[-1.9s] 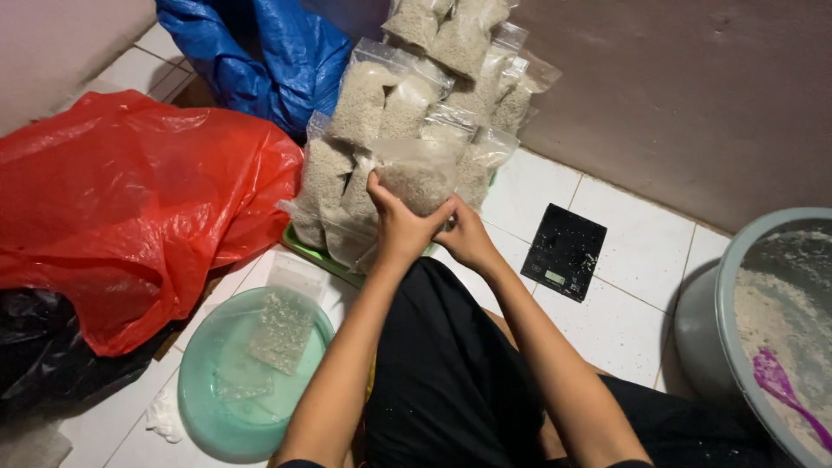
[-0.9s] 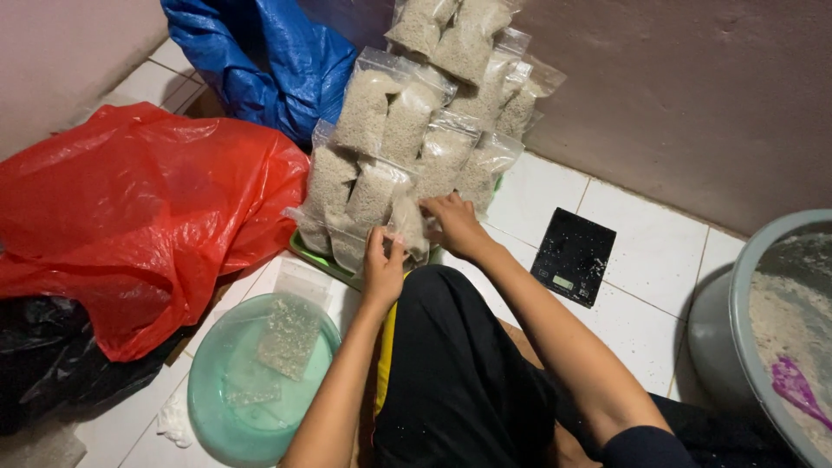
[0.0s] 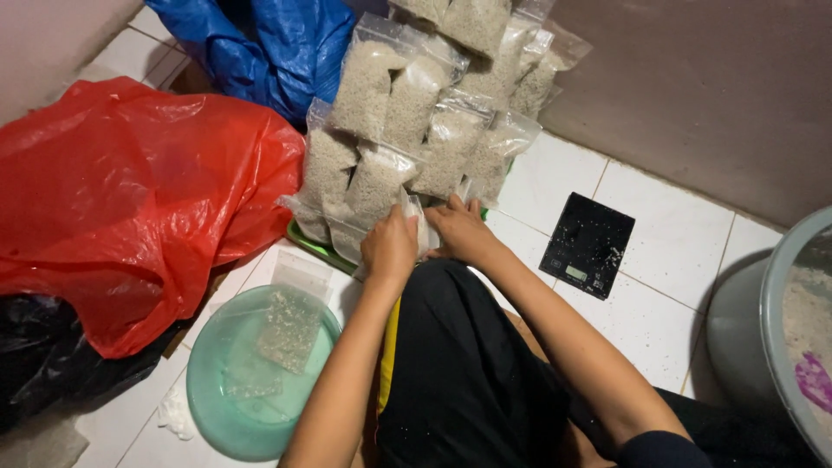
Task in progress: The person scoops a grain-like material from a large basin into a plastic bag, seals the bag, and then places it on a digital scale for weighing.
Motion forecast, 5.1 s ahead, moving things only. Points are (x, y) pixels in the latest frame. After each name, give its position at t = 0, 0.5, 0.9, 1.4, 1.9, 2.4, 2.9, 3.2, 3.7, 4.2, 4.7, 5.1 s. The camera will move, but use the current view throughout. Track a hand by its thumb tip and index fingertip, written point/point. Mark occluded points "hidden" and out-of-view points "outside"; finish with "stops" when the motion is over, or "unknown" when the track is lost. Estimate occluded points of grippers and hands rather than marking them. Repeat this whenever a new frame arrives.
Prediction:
left hand: (415, 220)/(403, 221) (401, 225)/(397, 221) (393, 218)/(388, 215) (409, 255)/(395, 247) (395, 223)/(395, 224) (401, 223)/(394, 221) (401, 210)/(384, 196) (407, 217)/(390, 212) (486, 214)/(490, 226) outside outside outside
right hand: (430, 258)/(427, 220) (415, 258)/(410, 217) (414, 254)/(410, 215) (474, 245)/(474, 229) (445, 261)/(441, 239) (430, 252)/(431, 236) (441, 257)/(428, 234) (470, 259)/(457, 253) (644, 274)/(643, 260) outside outside outside

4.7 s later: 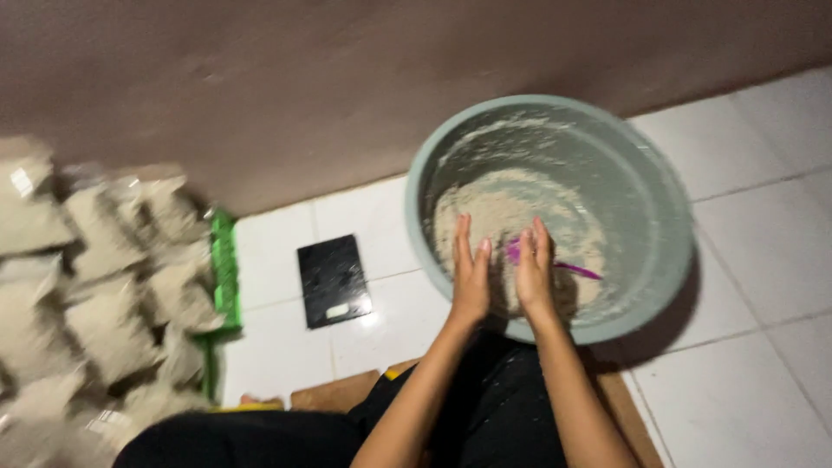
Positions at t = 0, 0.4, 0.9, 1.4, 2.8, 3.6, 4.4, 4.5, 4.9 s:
filled zip bag of grain: (159, 407) (159, 407) (159, 407) (159, 407) (126, 401) (136, 408) (136, 414) (136, 414) (129, 397)
left hand: (485, 242)/(466, 214) (476, 246)/(488, 225) (410, 320)/(398, 275) outside (79, 444)/(43, 433) (88, 456)/(47, 459) (66, 459)/(73, 451) (58, 459)/(65, 450) (59, 437)/(41, 428)
right hand: (525, 233)/(535, 219) (508, 231)/(518, 224) (443, 264)/(457, 234) (146, 405)/(133, 397) (90, 443)/(92, 384) (123, 418)/(129, 391) (141, 416)/(143, 399) (129, 433)/(127, 412) (120, 437)/(125, 392)

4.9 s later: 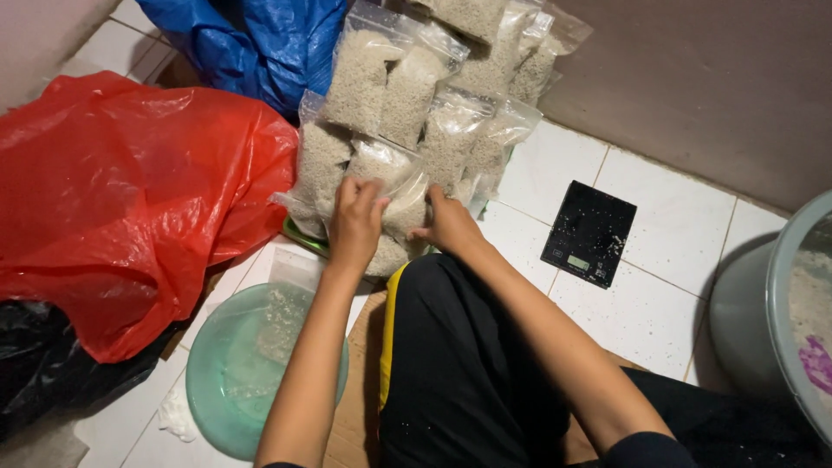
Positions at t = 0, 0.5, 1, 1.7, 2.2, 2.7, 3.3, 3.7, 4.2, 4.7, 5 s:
filled zip bag of grain: (404, 205) (411, 222) (407, 214) stops
clear plastic zip bag: (283, 317) (283, 317) (283, 317) (283, 317) (296, 302) (294, 313) (261, 332) (664, 339) outside outside outside
purple plastic scoop: (818, 364) (818, 364) (818, 364) (818, 364) (818, 364) (818, 364) (818, 364) (818, 364) (818, 364) (792, 358) (798, 350)
left hand: (386, 205)/(383, 189) (398, 220)/(360, 190) (385, 241)/(354, 214) (307, 348)/(265, 323) (327, 312)/(269, 273) (301, 311)/(241, 284) (241, 353)/(209, 291) (709, 366)/(650, 249) outside outside outside
right hand: (410, 237)/(428, 205) (459, 233)/(465, 227) (483, 245)/(486, 241) (522, 273)/(521, 264) (505, 303)/(504, 293) (512, 316)/(511, 308) (497, 343)/(494, 326) (598, 413)/(674, 315) outside outside/(828, 406) outside

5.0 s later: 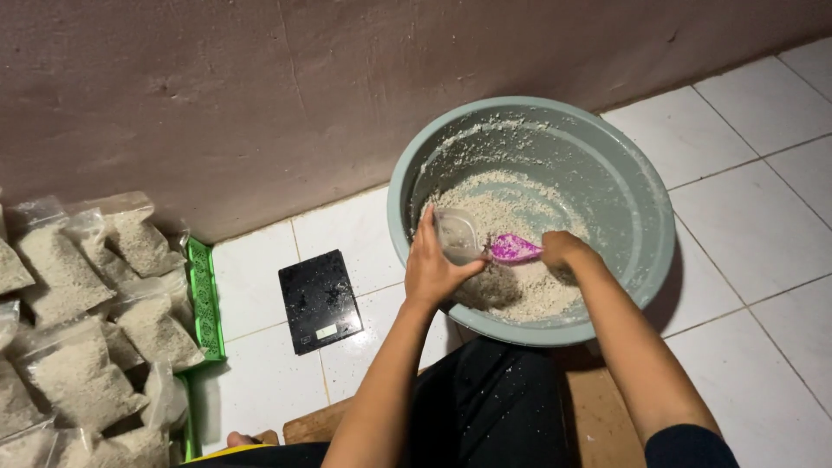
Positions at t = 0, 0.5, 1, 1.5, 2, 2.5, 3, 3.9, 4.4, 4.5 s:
clear plastic zip bag: (459, 242) (463, 239) (460, 234) (439, 236) (441, 236) stops
purple plastic scoop: (519, 250) (535, 215) (493, 224) (524, 251) (492, 289) (511, 280) (529, 271) (494, 246) (514, 176) (478, 174)
left hand: (486, 269)/(432, 207) (490, 263)/(440, 212) (488, 257)/(435, 208) (476, 237)/(410, 207) (477, 236)/(409, 206) (475, 239)/(410, 206) stops
right hand: (543, 257)/(545, 252) (554, 220)/(556, 228) (494, 230)/(494, 227) (548, 253)/(549, 256) (502, 293)/(509, 298) (462, 249)/(463, 257) (556, 276)/(569, 280) (504, 254)/(509, 253) (527, 193)/(537, 200) (491, 182)/(497, 184)

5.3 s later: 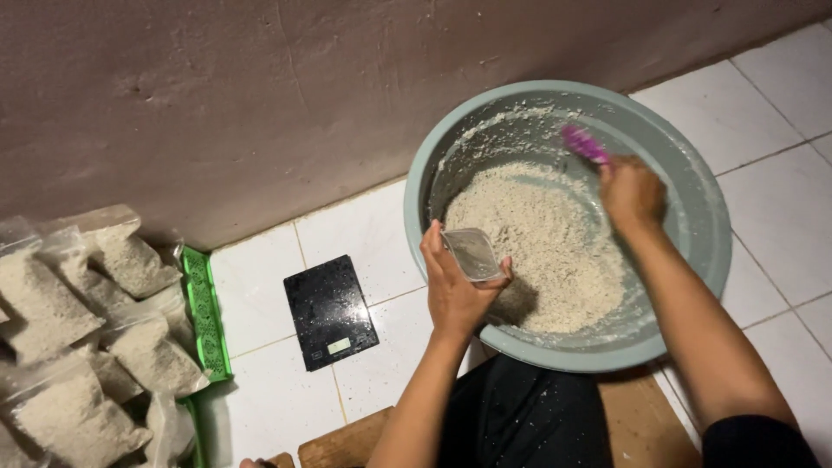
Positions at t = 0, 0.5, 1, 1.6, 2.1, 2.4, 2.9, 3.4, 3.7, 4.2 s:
clear plastic zip bag: (473, 256) (475, 254) (474, 255) (475, 257) (473, 258) (478, 252) (469, 251) (480, 251) (483, 250) (498, 252)
purple plastic scoop: (588, 146) (486, 137) (557, 171) (494, 154) (560, 171) (549, 181) (501, 238) (594, 197) (580, 219) (555, 261)
left hand: (510, 265)/(438, 223) (510, 262)/(440, 220) (511, 263)/(439, 222) (509, 261)/(437, 221) (509, 266)/(437, 223) (511, 266)/(443, 219) (509, 267)/(441, 218) (513, 277)/(450, 223) (512, 283)/(453, 217) (517, 286)/(475, 218)
right hand: (599, 177)/(606, 175) (511, 150)/(507, 141) (582, 193)/(588, 194) (518, 143)/(532, 151) (584, 182)/(590, 183) (571, 188)/(577, 193) (520, 249)/(519, 240) (618, 195)/(622, 197) (527, 231)/(525, 235) (552, 264)/(554, 268)

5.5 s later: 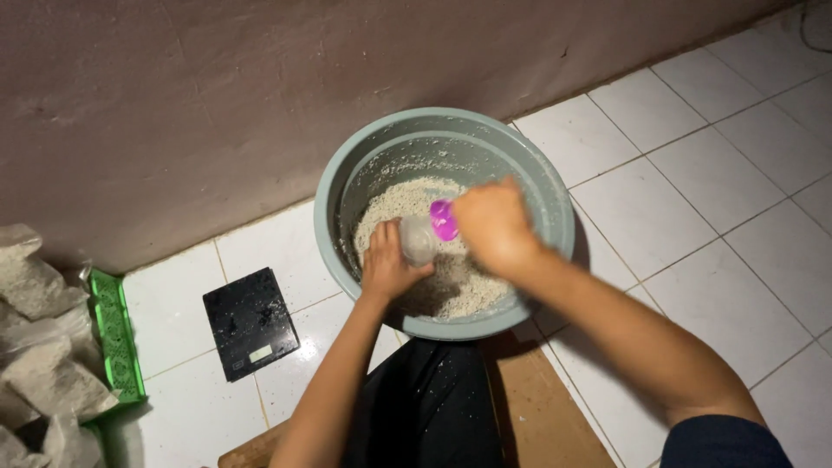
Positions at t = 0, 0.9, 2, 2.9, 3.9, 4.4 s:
clear plastic zip bag: (417, 241) (398, 247) stops
purple plastic scoop: (446, 220) (433, 243) (437, 209) (464, 209) (460, 229) (459, 238)
left hand: (430, 268)/(400, 224) (419, 276)/(374, 217) (420, 269)/(383, 224) (420, 270)/(380, 223) (420, 265)/(376, 215) (416, 267)/(371, 218)
right hand: (478, 214)/(478, 228) (446, 243)/(451, 244) (461, 198)/(463, 200) (497, 194)/(503, 202) (435, 256)/(443, 258) (476, 223)/(482, 227)

